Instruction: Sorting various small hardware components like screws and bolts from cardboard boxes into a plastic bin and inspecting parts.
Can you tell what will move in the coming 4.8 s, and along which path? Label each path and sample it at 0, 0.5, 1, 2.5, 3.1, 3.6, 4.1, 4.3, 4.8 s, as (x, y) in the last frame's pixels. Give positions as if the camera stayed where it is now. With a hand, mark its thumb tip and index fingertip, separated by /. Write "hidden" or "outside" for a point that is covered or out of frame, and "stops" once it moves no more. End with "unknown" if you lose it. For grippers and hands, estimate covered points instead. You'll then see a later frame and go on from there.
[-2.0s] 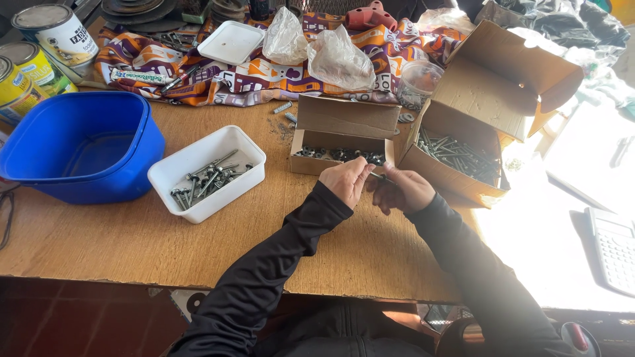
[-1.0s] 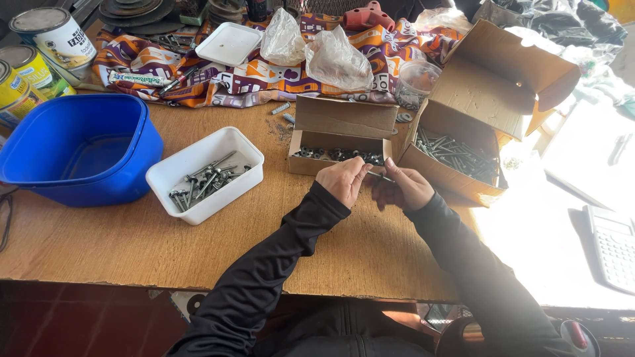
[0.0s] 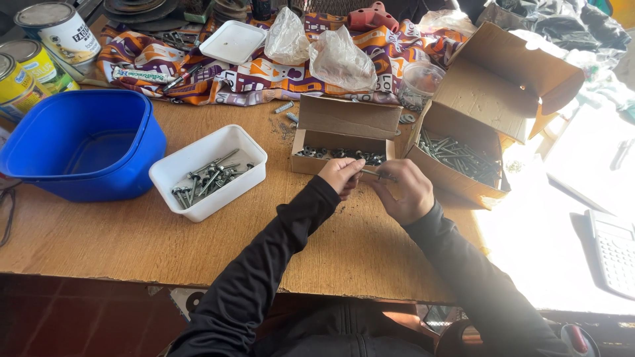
right hand: (371, 178)/(377, 168) (374, 179)/(384, 159) (385, 169)/(371, 184) (389, 160)/(370, 177) (375, 179)/(376, 173) (388, 168)/(375, 185) (384, 167)/(372, 181) (375, 178)/(379, 165) (388, 166)/(371, 182)

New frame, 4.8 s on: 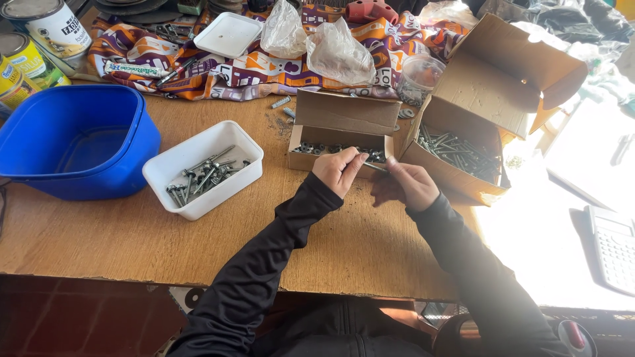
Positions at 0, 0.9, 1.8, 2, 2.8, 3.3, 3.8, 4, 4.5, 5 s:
long metal screw with washer: (375, 167) (377, 162) (377, 167) (375, 163) (375, 162) (373, 162) (375, 160) (373, 162) (227, 144) hidden
left hand: (364, 156)/(356, 169) (360, 153)/(353, 167) (362, 155)/(354, 170) (360, 154)/(353, 168) (359, 152)/(352, 166) (359, 150)/(351, 165) (358, 148)/(350, 166) (360, 149)/(350, 171) (211, 150)/(211, 165) (300, 161)/(293, 152)
right hand: (388, 162)/(371, 179) (379, 173)/(385, 159) (397, 157)/(377, 171) (379, 176)/(391, 154) (381, 172)/(383, 159) (385, 165)/(379, 164) (382, 167)/(388, 160) (391, 163)/(388, 162) (454, 131)/(456, 127) (452, 171)/(450, 151)

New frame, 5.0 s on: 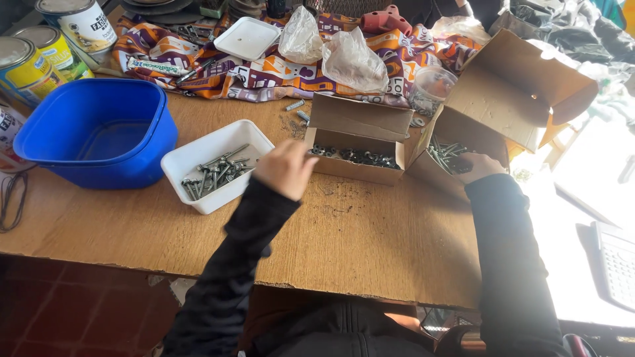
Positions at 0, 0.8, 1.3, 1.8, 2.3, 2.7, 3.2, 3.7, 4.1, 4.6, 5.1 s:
long metal screw: hidden hidden (465, 129) (382, 161) (389, 160) (387, 164) (388, 164) (387, 168) (388, 172) stops
small sealing washer: hidden hidden hidden (373, 156) (373, 157) (376, 163) (376, 163) (378, 167) (380, 170) (377, 168) (379, 172)
left hand: (313, 161)/(307, 153) (335, 142)/(338, 142) (344, 144)/(351, 137) (371, 161)/(371, 148) (378, 163)/(376, 148) (380, 171)/(380, 155) (380, 171)/(380, 156) (382, 175)/(382, 160) (384, 175)/(383, 161) (381, 173)/(380, 158) (384, 179)/(383, 163)
right hand: (461, 180)/(459, 160) (467, 163)/(469, 157) (466, 140)/(470, 130) (392, 174)/(391, 166) (405, 168)/(402, 159) (403, 163)/(395, 167) (392, 170)/(395, 157) (399, 168)/(393, 172) (404, 165)/(394, 187) (395, 173)/(394, 173) (402, 165)/(390, 190)

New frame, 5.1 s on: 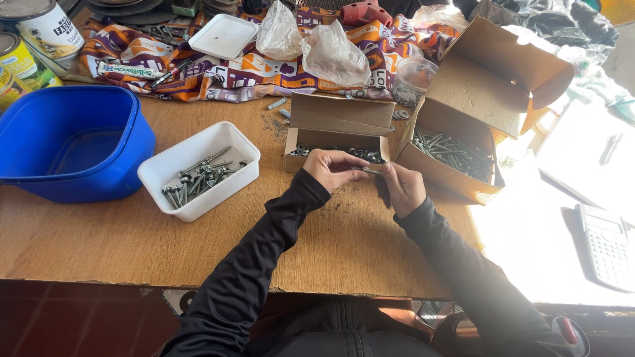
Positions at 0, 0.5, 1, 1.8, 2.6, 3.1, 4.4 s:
right hand: (388, 161)/(377, 187) (388, 163)/(379, 188) (379, 173)/(375, 170) (385, 169)/(373, 169) (385, 163)/(373, 190) (385, 164)/(372, 180) (379, 172)/(375, 175)

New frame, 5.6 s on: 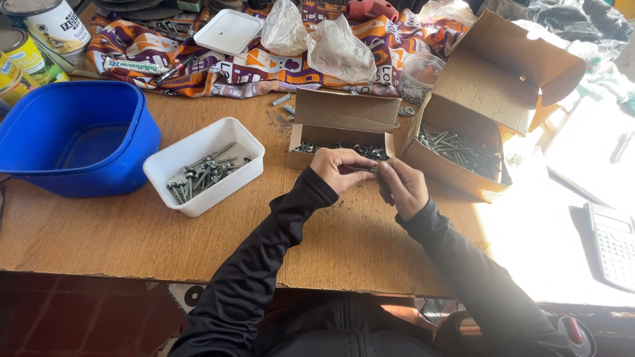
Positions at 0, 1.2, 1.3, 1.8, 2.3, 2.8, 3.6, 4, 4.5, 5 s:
right hand: (386, 163)/(376, 179) (379, 171)/(372, 183) (379, 171)/(372, 183) (382, 175)/(372, 174) (385, 166)/(376, 188) (383, 170)/(374, 183) (381, 173)/(374, 182) (382, 170)/(373, 186) (377, 173)/(371, 186) (379, 166)/(368, 184)

